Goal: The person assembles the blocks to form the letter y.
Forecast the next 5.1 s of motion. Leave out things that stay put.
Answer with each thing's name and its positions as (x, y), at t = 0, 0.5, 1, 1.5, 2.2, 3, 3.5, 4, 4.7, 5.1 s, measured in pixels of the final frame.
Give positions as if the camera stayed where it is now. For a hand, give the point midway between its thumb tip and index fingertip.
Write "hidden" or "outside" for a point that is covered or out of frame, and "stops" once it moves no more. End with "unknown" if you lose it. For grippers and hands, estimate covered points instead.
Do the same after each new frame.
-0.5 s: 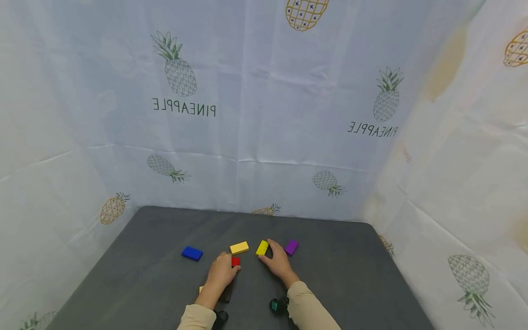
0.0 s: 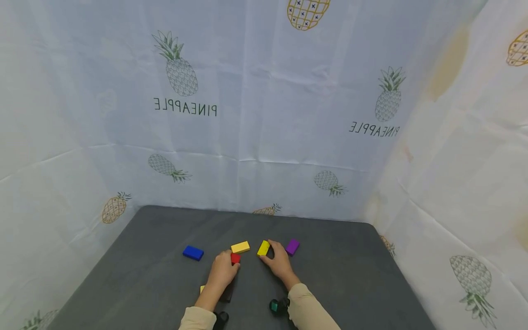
red block: (235, 258) (237, 255) (242, 257) (251, 259) (258, 260) (261, 260) (262, 261) (266, 263) (275, 266) (277, 266)
bright yellow block: (263, 248) (264, 251) (268, 254) (276, 255) (285, 257) stops
left hand: (234, 263) (236, 259) (243, 261) (252, 262) (259, 264) (261, 265) (263, 265) (267, 267) (275, 271) (277, 270)
right hand: (264, 251) (264, 253) (268, 256) (276, 257) (286, 259) stops

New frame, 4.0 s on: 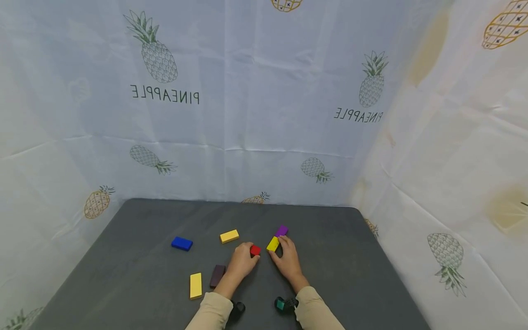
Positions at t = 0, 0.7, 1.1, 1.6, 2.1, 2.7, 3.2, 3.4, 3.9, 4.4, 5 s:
red block: (255, 250) (264, 253) stops
left hand: (256, 254) (264, 258) (266, 257) (268, 256) (266, 256) (258, 254) (251, 246) (247, 242) (241, 239) (230, 239) (225, 245)

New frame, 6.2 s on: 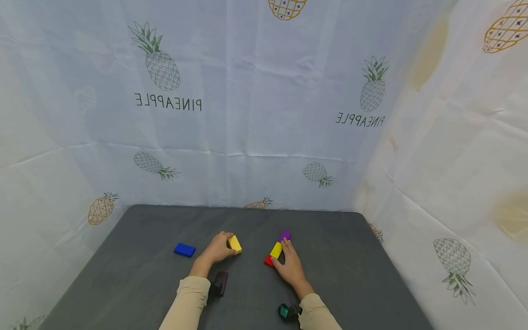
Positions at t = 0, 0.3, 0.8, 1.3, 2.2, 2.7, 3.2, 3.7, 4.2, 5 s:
pale yellow block: (235, 244) (239, 239) (248, 237) (255, 241) (260, 249) stops
left hand: (234, 247) (239, 242) (248, 239) (256, 244) (259, 251) (260, 254) (260, 257) (255, 254) (246, 254) (227, 271)

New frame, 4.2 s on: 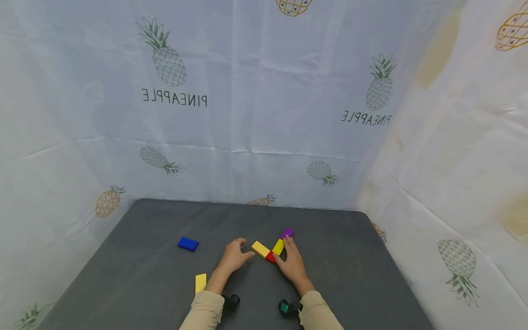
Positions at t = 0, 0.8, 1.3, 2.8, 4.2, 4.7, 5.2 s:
dark brown block: (223, 276) (223, 276) (223, 276) (222, 275) (235, 248) (243, 243) (245, 239)
left hand: (249, 250) (230, 266) (223, 276) (220, 280) (234, 251) (242, 245) (243, 241)

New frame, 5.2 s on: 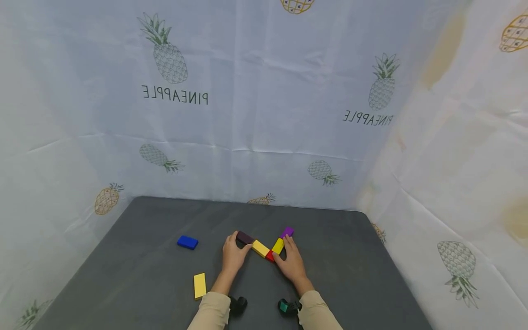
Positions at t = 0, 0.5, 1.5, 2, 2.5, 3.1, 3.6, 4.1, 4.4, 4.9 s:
left hand: (243, 240) (245, 237) (246, 240) (241, 239) (236, 246) (206, 264) (198, 283) (197, 292) stops

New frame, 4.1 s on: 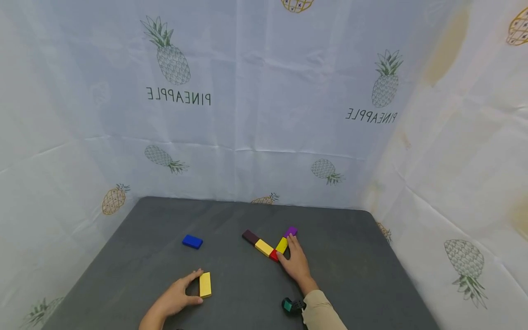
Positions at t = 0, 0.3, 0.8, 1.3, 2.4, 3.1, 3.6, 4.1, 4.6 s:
pale yellow block: (205, 284) (204, 284) (205, 283) (208, 280) (249, 267) (265, 269) (266, 270) (268, 267) (268, 266)
left hand: (201, 290) (202, 291) (204, 290) (207, 285) (248, 267) (266, 270) stops

